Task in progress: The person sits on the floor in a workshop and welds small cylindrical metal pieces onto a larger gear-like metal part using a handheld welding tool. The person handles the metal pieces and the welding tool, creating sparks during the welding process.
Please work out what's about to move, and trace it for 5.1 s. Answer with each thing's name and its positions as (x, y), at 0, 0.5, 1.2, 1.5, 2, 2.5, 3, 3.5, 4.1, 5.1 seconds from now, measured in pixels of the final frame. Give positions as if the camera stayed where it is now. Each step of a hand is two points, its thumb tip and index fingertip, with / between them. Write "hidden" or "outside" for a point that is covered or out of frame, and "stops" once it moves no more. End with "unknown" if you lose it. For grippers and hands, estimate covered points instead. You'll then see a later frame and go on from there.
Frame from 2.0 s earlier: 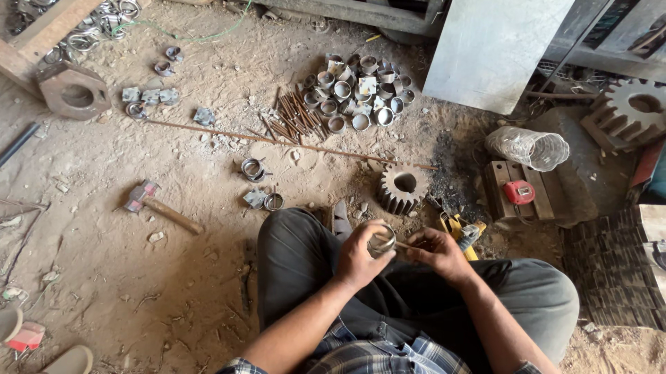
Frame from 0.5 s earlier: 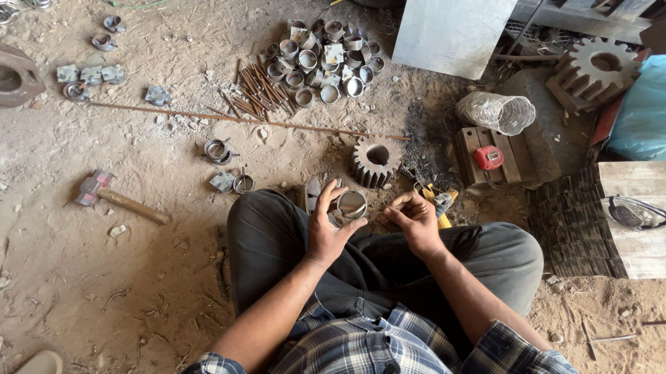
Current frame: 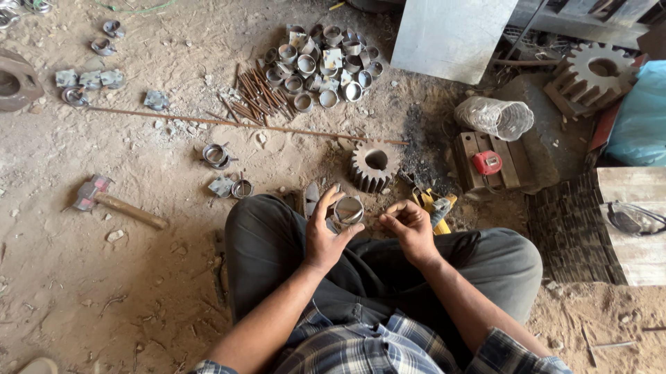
nested metal rings with pin: (349, 211) (348, 213) (353, 222) (357, 219) (367, 231) (363, 222) (364, 163) stops
yellow and black welding electrode holder: (439, 212) (439, 212) (439, 212) (439, 212) (439, 212) (439, 212) (439, 212) (439, 212) (425, 223) (429, 193)
left hand: (363, 227)/(333, 188) (363, 228)/(338, 189) (367, 238)/(348, 197) (370, 236)/(350, 196) (368, 244)/(360, 201) (364, 236)/(350, 194) (365, 258)/(354, 212) (367, 258)/(360, 229) (360, 250)/(357, 238) (358, 226)/(353, 215)
right hand: (385, 217)/(387, 215) (381, 220)/(382, 219) (381, 228)/(378, 225) (379, 232)/(380, 211) (364, 244)/(369, 212) (362, 232)/(367, 209) (357, 172)/(363, 155) (384, 190)/(399, 156) (435, 180)/(460, 184) (439, 188)/(433, 193)

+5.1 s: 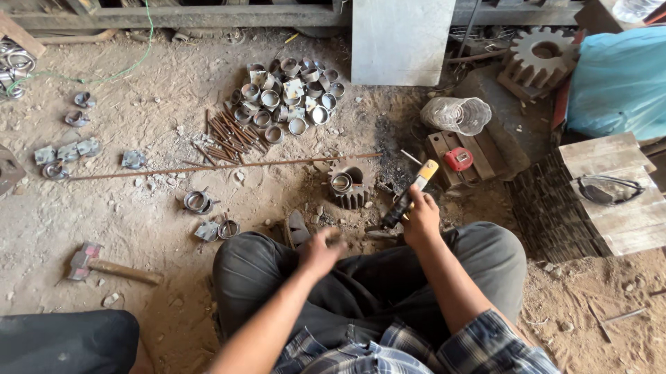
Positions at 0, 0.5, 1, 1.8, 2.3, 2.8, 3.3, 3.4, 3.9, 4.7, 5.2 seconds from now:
yellow and black welding electrode holder: (409, 195) (403, 213) (401, 215) (396, 211) (390, 212) (381, 211) (378, 211) (379, 211) (372, 212) (364, 214) (370, 211)
left hand: (344, 242)/(338, 232) (331, 193)/(328, 180) (327, 191)/(326, 186) (331, 195)/(315, 180) (331, 196)/(319, 182) (319, 193)/(323, 188) (320, 194)/(323, 189) (319, 194)/(322, 186) (338, 202)/(335, 191) stops
right hand: (415, 190)/(411, 195) (399, 201)/(411, 200) (398, 199)/(411, 197) (386, 200)/(390, 202) (379, 202)/(385, 200) (369, 207)/(377, 201) (365, 206)/(374, 201) (366, 205)/(374, 201) (359, 207)/(369, 201) (350, 213)/(365, 202) (354, 209)/(371, 199)

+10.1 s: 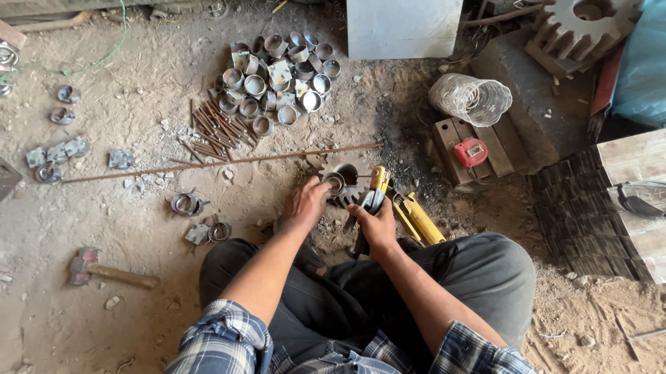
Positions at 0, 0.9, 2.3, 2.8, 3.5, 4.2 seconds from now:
left hand: (323, 196)/(327, 190) (322, 195)/(321, 195) (336, 194)/(333, 193) (327, 193)/(327, 199) (315, 214)/(328, 190) (321, 212)/(329, 193)

